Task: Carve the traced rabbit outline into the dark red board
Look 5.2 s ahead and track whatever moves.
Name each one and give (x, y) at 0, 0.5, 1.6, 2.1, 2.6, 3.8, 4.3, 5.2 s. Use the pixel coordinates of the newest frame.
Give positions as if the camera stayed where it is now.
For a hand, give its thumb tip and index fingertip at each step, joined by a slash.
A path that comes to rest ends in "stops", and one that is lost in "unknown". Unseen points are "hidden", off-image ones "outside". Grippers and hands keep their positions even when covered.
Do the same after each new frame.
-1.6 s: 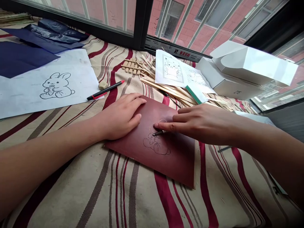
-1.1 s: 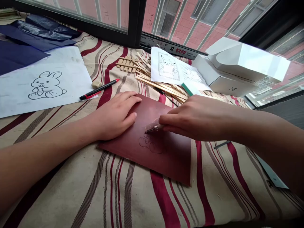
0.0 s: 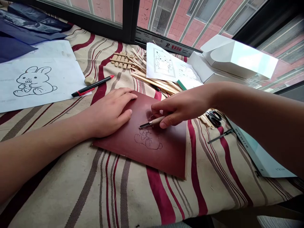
wooden-handled carving knife: (156, 120) (156, 122) hidden hidden (146, 127) (168, 102) (165, 109) (152, 124)
left hand: (131, 110)/(136, 99) (131, 111)/(137, 99) (129, 106)/(136, 99) (128, 107)/(137, 97) (126, 108)/(136, 98) (133, 99)/(133, 92) (131, 102)/(136, 95) (134, 102)/(136, 94)
right hand: (158, 125)/(164, 123) (158, 122)/(159, 128) unknown

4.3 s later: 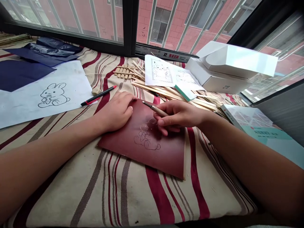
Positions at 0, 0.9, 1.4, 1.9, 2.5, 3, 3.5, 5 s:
wooden-handled carving knife: (161, 112) (150, 126) (149, 129) (145, 127) (143, 128) (143, 128) (149, 122) hidden
right hand: (155, 125)/(158, 122) (158, 122)/(148, 125) (161, 120)/(149, 127) (161, 116)/(169, 126) (158, 109)/(167, 116) (157, 109)/(169, 118) (154, 119)/(153, 121) unknown

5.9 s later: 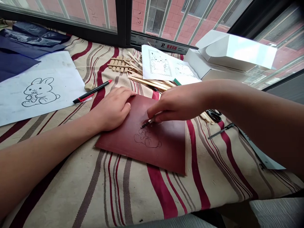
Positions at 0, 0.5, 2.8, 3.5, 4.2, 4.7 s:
wooden-handled carving knife: (150, 122) (153, 122) hidden (160, 122) (181, 94) (189, 100)
left hand: (130, 104)/(135, 96) (130, 104)/(135, 96) (132, 103)/(137, 93) (126, 106)/(133, 98) (126, 109)/(123, 105) (127, 109)/(124, 99)

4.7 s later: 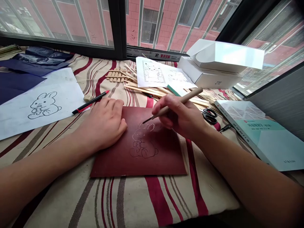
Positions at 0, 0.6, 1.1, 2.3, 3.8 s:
wooden-handled carving knife: (173, 106) (164, 118) (164, 118) (168, 128) (159, 114)
left hand: (123, 116)/(120, 107) (124, 118)/(124, 111) (125, 119)/(125, 112) (128, 120)/(128, 112) (127, 119)/(126, 110)
right hand: (160, 95)/(154, 113) (141, 131)/(151, 127) (145, 124)/(147, 124) (137, 133)/(150, 139) (136, 125)/(151, 123)

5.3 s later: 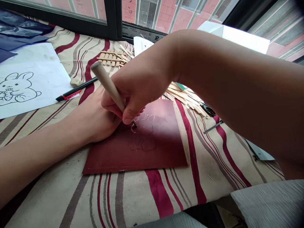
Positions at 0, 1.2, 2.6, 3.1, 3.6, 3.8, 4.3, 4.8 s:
wooden-handled carving knife: (114, 94) (154, 96) (175, 105) (173, 117) (174, 139) (173, 142) (171, 113) (173, 119)
left hand: (130, 103)/(132, 108) (122, 106)/(122, 100) (121, 107)/(120, 101) (122, 107)/(121, 102) stops
right hand: (123, 125)/(127, 116) (133, 111)/(150, 109) (144, 112)/(149, 111) (148, 122)/(152, 122) (149, 132)/(153, 138) (147, 132)/(153, 137) (145, 116)/(158, 120) (141, 120)/(155, 127)

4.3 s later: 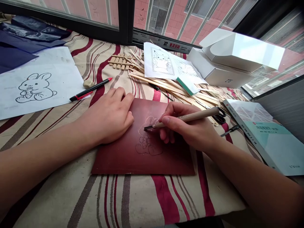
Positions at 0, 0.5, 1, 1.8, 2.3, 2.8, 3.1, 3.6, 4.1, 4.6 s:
wooden-handled carving knife: (181, 119) (184, 125) (184, 141) (178, 114) (175, 111) (175, 111) (190, 106) (192, 113) (196, 133) (195, 128)
right hand: (155, 120)/(167, 125) (150, 124)/(164, 131) (150, 131)/(163, 141) (151, 124)/(164, 121) (153, 117)/(165, 119) (149, 122)/(164, 120) (163, 107)/(176, 111) (160, 125)/(171, 122) (159, 130)/(171, 135) (163, 135)/(171, 133)

